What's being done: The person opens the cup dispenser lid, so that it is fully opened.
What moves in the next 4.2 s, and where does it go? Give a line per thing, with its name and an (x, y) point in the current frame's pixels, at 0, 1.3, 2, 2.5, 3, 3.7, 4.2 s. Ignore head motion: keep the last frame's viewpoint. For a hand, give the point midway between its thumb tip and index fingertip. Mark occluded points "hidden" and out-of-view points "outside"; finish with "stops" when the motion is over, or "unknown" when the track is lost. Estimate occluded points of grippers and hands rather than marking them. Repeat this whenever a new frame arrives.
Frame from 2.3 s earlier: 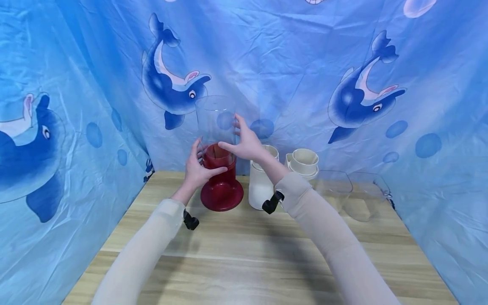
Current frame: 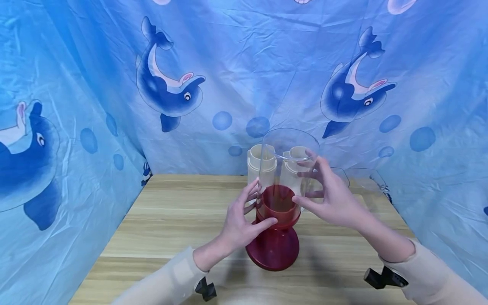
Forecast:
right hand: (295, 175) (291, 188) (290, 192) (292, 190) (293, 185) (290, 189) (294, 186)

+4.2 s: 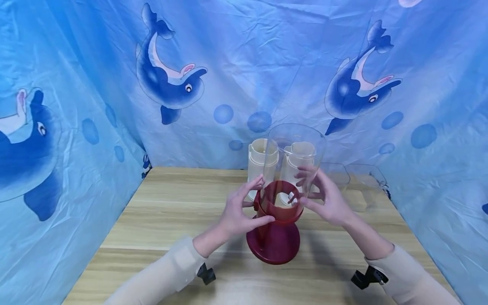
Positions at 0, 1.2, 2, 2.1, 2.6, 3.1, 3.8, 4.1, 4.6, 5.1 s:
right hand: (296, 184) (292, 181) (294, 145) (291, 146) (295, 153) (296, 146) (293, 149) (294, 145) (297, 149) (298, 144)

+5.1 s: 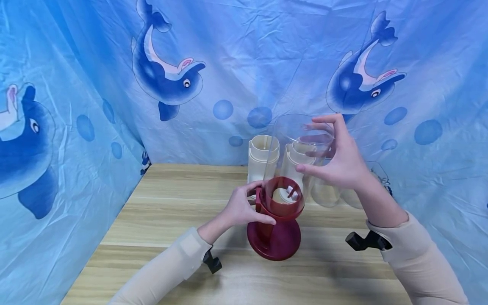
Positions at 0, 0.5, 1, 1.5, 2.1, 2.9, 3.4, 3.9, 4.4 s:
clear plastic dispenser lid tube: (295, 164) (295, 162) (299, 159) (319, 152) (338, 153) (364, 153) (381, 156) (408, 152) (420, 149)
left hand: (269, 202) (269, 201) (270, 201) (264, 194) (262, 194) (267, 195) stops
right hand: (301, 143) (298, 143) (304, 137) (337, 129) (356, 130) (381, 131) (401, 130) (435, 119) (453, 115)

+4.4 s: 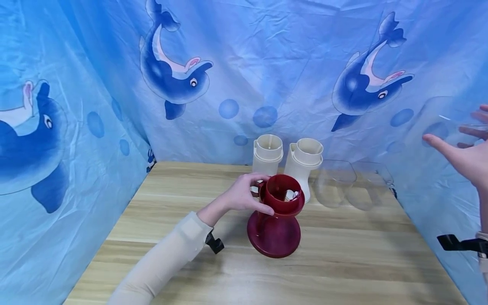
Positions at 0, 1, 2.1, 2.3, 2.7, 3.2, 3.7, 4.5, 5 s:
clear plastic dispenser lid tube: (427, 151) (430, 156) (412, 176) (409, 179) (404, 181) stops
right hand: (461, 117) (468, 129) (433, 155) (427, 157) (419, 160) (417, 164) stops

